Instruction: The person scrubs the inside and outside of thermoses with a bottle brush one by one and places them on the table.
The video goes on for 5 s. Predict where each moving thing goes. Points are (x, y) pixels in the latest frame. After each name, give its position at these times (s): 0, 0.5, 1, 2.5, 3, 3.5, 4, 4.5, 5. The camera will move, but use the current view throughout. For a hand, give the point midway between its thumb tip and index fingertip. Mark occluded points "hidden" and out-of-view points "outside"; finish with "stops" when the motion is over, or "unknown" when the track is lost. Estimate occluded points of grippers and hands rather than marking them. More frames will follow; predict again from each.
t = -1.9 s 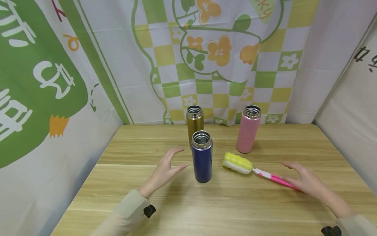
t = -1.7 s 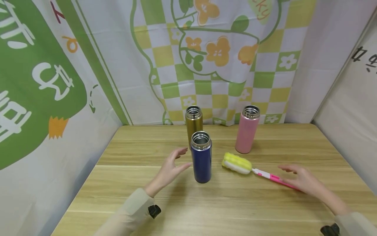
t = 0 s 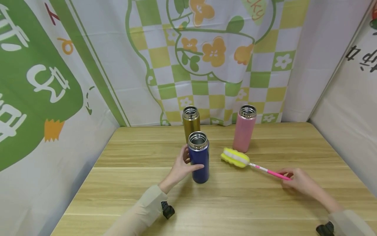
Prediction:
blue thermos: (200, 160) (199, 160) (199, 160) (193, 158) (189, 161) (186, 161) (184, 161) stops
bottle brush with pink handle and yellow sponge: (259, 168) (259, 161) (261, 151) (269, 134) (277, 129) (277, 129) (268, 134) (264, 135) (261, 137)
left hand: (193, 153) (193, 153) (193, 153) (190, 153) (188, 157) (186, 157) stops
right hand: (272, 176) (275, 166) (276, 150) (293, 127) (304, 123) (307, 122) (297, 122) (291, 123) (287, 124)

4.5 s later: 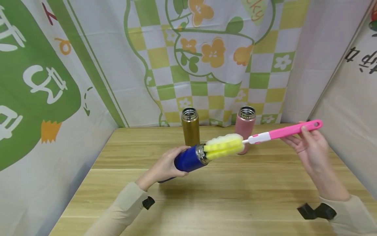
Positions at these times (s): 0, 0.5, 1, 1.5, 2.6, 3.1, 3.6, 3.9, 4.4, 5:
blue thermos: (183, 164) (183, 165) (185, 167) (188, 167) (190, 168) (191, 168) (193, 167) (193, 168) (200, 169) (197, 170)
bottle brush with pink handle and yellow sponge: (263, 137) (260, 138) (259, 138) (256, 139) (251, 142) (247, 143) (240, 146) (237, 148) (220, 157) (218, 158)
left hand: (184, 159) (184, 161) (187, 163) (189, 163) (192, 165) (193, 164) (195, 164) (195, 165) (201, 165) (198, 166)
right hand: (291, 125) (287, 125) (284, 125) (280, 126) (274, 128) (270, 128) (263, 129) (260, 132) (242, 139) (244, 142)

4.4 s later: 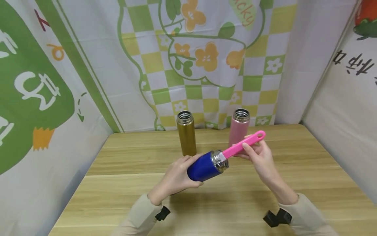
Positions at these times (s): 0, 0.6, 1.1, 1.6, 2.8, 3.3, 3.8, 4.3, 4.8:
blue thermos: (196, 172) (193, 173) (189, 172) (187, 172) (163, 172) (167, 169) (171, 171) (174, 171) (178, 171)
bottle brush with pink handle and yellow sponge: (216, 159) (215, 161) (227, 154) (237, 152) (297, 137) (277, 141) (261, 144) (257, 145) (255, 147)
left hand: (197, 168) (194, 169) (190, 169) (189, 170) (168, 167) (170, 167) (175, 168) (178, 169) (183, 168)
right hand: (237, 141) (239, 144) (250, 136) (261, 134) (322, 128) (304, 132) (287, 132) (284, 132) (281, 133)

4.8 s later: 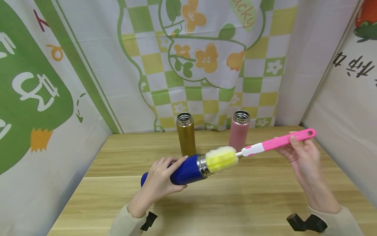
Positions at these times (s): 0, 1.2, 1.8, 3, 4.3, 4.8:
blue thermos: (177, 173) (184, 172) (186, 171) (193, 173) (187, 177) (182, 178)
bottle brush with pink handle and yellow sponge: (255, 149) (250, 150) (243, 151) (222, 160) (248, 156) (255, 156)
left hand: (182, 170) (189, 170) (191, 169) (196, 169) (192, 175) (188, 176)
right hand: (282, 135) (276, 135) (270, 135) (247, 143) (274, 140) (283, 139)

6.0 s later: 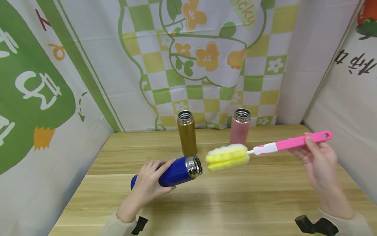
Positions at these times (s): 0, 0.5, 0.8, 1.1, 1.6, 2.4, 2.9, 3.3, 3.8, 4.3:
blue thermos: (167, 175) (171, 175) (172, 175) (175, 174) (176, 174) (181, 174) (189, 174) (186, 175) (184, 175) (182, 175)
bottle brush with pink handle and yellow sponge: (269, 148) (258, 150) (253, 151) (249, 151) (243, 152) (231, 156) (214, 164) (224, 161) (231, 158) (240, 156)
left hand: (170, 173) (176, 173) (178, 173) (180, 173) (182, 173) (185, 171) (193, 173) (190, 173) (188, 174) (186, 174)
right hand: (297, 137) (285, 137) (280, 137) (276, 137) (268, 137) (255, 140) (239, 147) (249, 144) (257, 140) (266, 140)

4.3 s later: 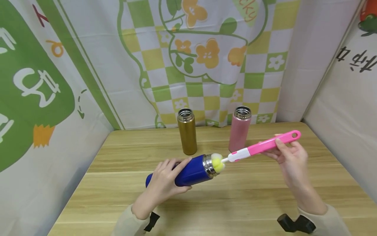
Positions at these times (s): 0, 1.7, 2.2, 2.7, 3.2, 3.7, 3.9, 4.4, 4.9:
blue thermos: (182, 173) (166, 173) (168, 174) (171, 174) (172, 174) (172, 172) (171, 171) stops
bottle brush with pink handle and yellow sponge: (240, 154) (276, 143) (262, 141) (251, 137) (245, 139) (247, 146) (247, 148) (249, 153) (250, 154)
left hand: (186, 172) (172, 171) (173, 172) (176, 173) (177, 173) (177, 170) (176, 169) (173, 167) (173, 168)
right hand: (267, 138) (300, 132) (289, 129) (277, 125) (271, 127) (272, 130) (272, 132) (272, 135) (271, 135)

